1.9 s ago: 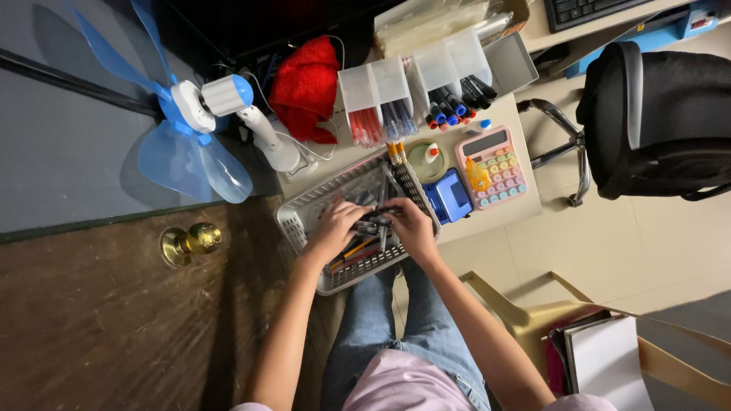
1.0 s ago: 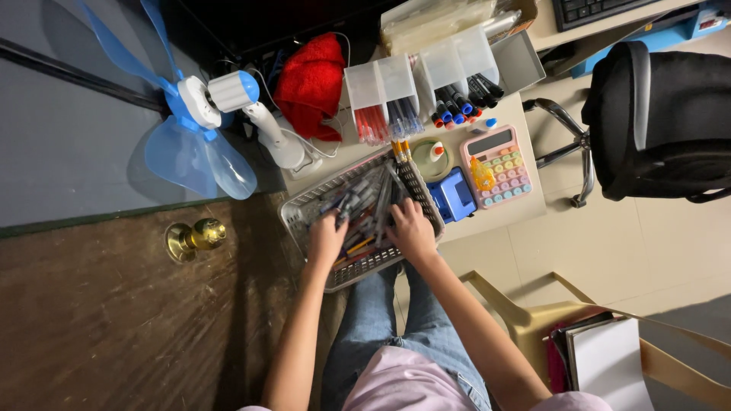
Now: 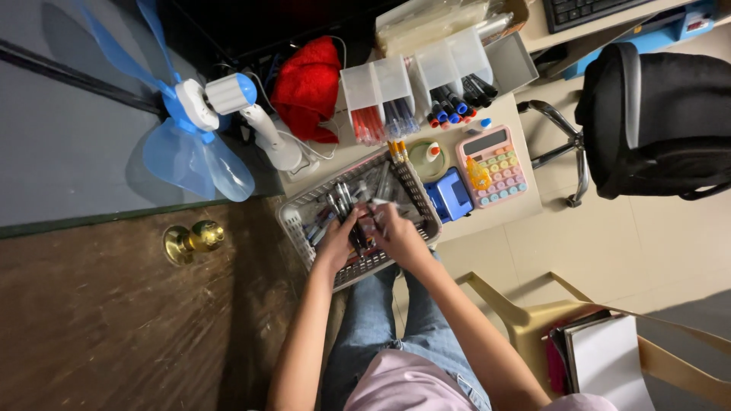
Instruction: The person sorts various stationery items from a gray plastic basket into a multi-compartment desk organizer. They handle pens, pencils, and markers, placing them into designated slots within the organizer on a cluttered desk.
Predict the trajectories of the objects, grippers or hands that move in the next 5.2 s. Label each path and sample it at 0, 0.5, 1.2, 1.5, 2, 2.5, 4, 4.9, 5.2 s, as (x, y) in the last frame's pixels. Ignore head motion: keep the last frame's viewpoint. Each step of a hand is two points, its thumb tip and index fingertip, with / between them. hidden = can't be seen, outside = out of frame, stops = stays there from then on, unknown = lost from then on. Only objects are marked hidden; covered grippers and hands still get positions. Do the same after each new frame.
bunch of black pens: (347, 212) (364, 214) (382, 225) (399, 226) (388, 190) (376, 180) (369, 147) stops
left hand: (355, 212)/(363, 211) (380, 221)/(380, 229) (381, 220)/(381, 210) (389, 218)/(407, 203) (386, 186)/(403, 171) (367, 177)/(356, 155) (356, 176)/(361, 169) (352, 225)/(354, 214) (355, 229)/(355, 216)
right hand: (373, 233)/(381, 209) (378, 205)/(380, 174) (379, 228)/(379, 204) (393, 234)/(399, 244) (385, 201)/(383, 207) (375, 192)/(370, 199) (393, 188)/(381, 182) (396, 231)/(382, 214) (394, 231)/(386, 214)

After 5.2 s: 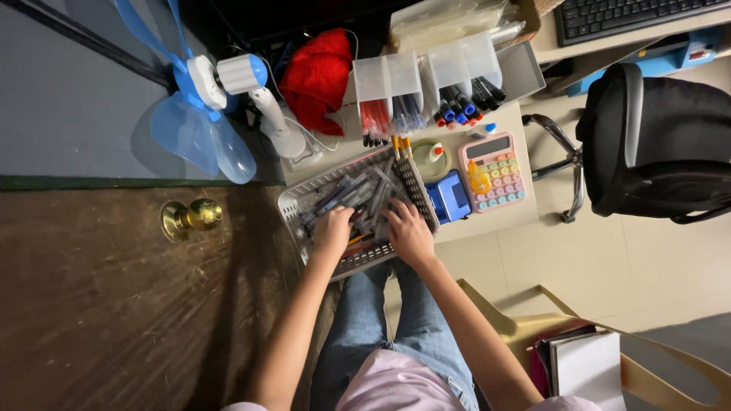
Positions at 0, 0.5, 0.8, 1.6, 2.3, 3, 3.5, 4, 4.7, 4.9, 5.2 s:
small bunch of black pens: hidden hidden hidden hidden hidden hidden hidden (342, 207) (355, 197) (339, 190) (343, 206)
left hand: (351, 224)/(353, 211) (346, 212)/(343, 207) (339, 203)/(330, 191) (351, 223)/(358, 212) (377, 231)/(386, 216) (344, 204)/(343, 197) (362, 236)/(362, 224) (356, 210)/(363, 206) (370, 196)/(378, 193) (351, 184)/(360, 188) (355, 203)/(357, 206)
right hand: (390, 229)/(384, 211) (392, 227)/(388, 209) (392, 227)/(389, 214) (392, 224)/(388, 215) (397, 234)/(392, 235) (399, 231)/(395, 230) (400, 223)/(400, 205) (399, 196)/(399, 179) (372, 213)/(376, 198) (376, 213)/(380, 206) (383, 236)/(379, 229)

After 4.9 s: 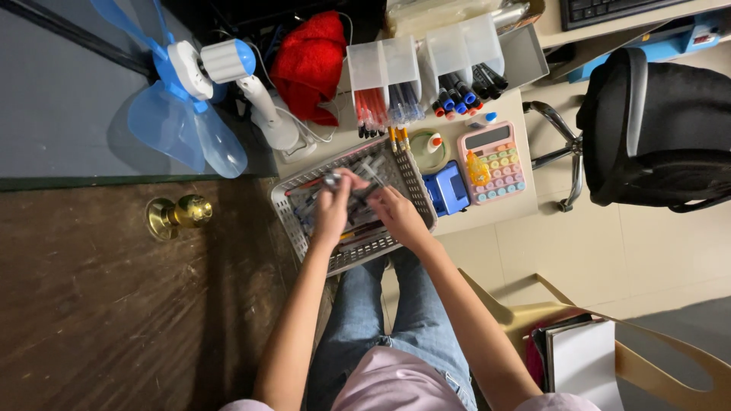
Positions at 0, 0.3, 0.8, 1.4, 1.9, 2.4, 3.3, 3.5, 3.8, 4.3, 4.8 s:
small bunch of black pens: (333, 183) (338, 199) (350, 212) (368, 206) (388, 208) (386, 164) (382, 143) (372, 134) stops
left hand: (346, 177)/(356, 180) (350, 196)/(353, 199) (361, 208)/(362, 210) (382, 215)/(379, 211) (390, 221)/(387, 199) (373, 175)/(368, 151) (378, 145)/(378, 146) (369, 150)/(361, 132) (361, 151)/(356, 137) (351, 219)/(353, 211) (351, 216)/(353, 204)
right hand: (372, 205)/(376, 198) (380, 228)/(375, 221) (387, 219)/(380, 213) (388, 204)/(384, 180) (384, 217)/(387, 206) (410, 190)/(412, 185) (382, 164)/(392, 144) (376, 160)/(383, 133) (379, 161)/(376, 147) (391, 222)/(384, 219) (390, 218)/(387, 211)

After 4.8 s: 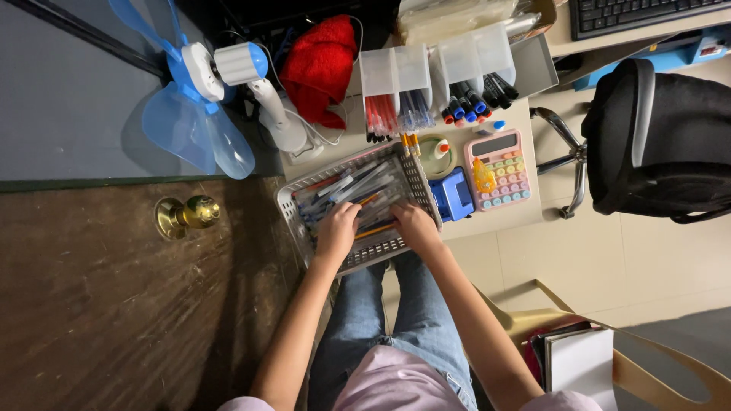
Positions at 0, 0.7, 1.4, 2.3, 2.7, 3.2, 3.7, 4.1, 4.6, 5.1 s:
bunch of blue pens: hidden hidden (378, 210) (382, 213) (412, 205) (440, 139) (416, 112) stops
left hand: (357, 219)/(359, 207) (360, 220)/(360, 210) (374, 206)/(374, 198) (394, 223)/(391, 217) (422, 207)/(416, 192) (449, 165)/(459, 115) (412, 162)/(407, 122) (372, 189)/(374, 174) (366, 197)/(368, 190) (363, 208)/(363, 204)
right hand: (395, 222)/(392, 215) (390, 227)/(389, 217) (402, 215)/(392, 206) (393, 205)/(385, 181) (401, 241)/(399, 228) (453, 174)/(454, 164) (424, 147)/(422, 125) (422, 151)/(424, 140) (419, 138)/(421, 126) (418, 146)/(417, 137)

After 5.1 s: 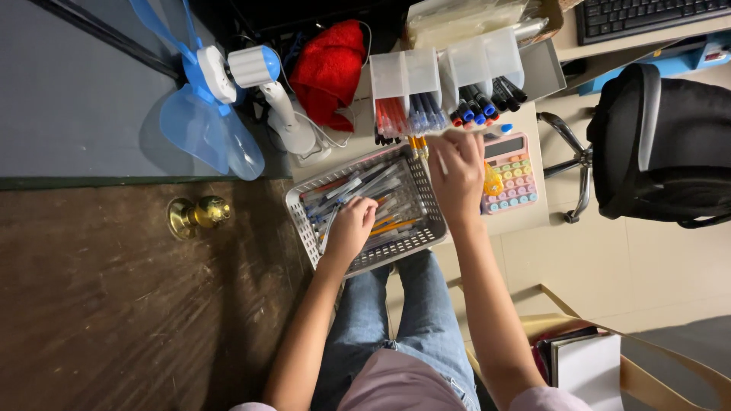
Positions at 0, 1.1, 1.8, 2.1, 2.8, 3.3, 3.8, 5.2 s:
bunch of red pens: (332, 186) (332, 198) (340, 192) (345, 193) (331, 192) (348, 223) (362, 236) (377, 219)
left hand: (374, 210)/(374, 206) (333, 202)/(337, 188) (336, 196)/(335, 197) (339, 198)/(337, 194) (336, 200)/(339, 200) (352, 230)/(355, 233) (359, 242)/(356, 240) (377, 227)/(371, 213)
right hand: (432, 148)/(431, 138) (371, 202)/(357, 183) (378, 232)/(365, 206) (377, 231)/(365, 206) (376, 239)/(358, 230) (388, 245)/(379, 246) (410, 221)/(396, 216) (385, 236)/(386, 192)

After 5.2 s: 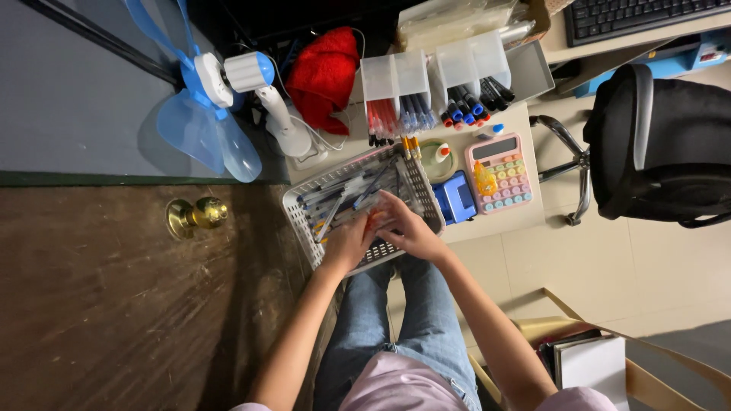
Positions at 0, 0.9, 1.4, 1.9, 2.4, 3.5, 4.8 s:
bunch of red pens: (372, 220) (388, 129) (382, 113) stops
left hand: (373, 228)/(367, 215) (404, 170)/(416, 156) (379, 164)/(381, 123) (350, 193)/(355, 186) (375, 154)/(368, 128) (351, 203)/(349, 186) (359, 201)/(367, 194)
right hand: (380, 237)/(381, 193) (392, 191)/(391, 177) (385, 148)/(381, 129) (379, 140)/(393, 99) (390, 138)/(393, 131) (382, 211)/(374, 195) (379, 218)/(380, 210)

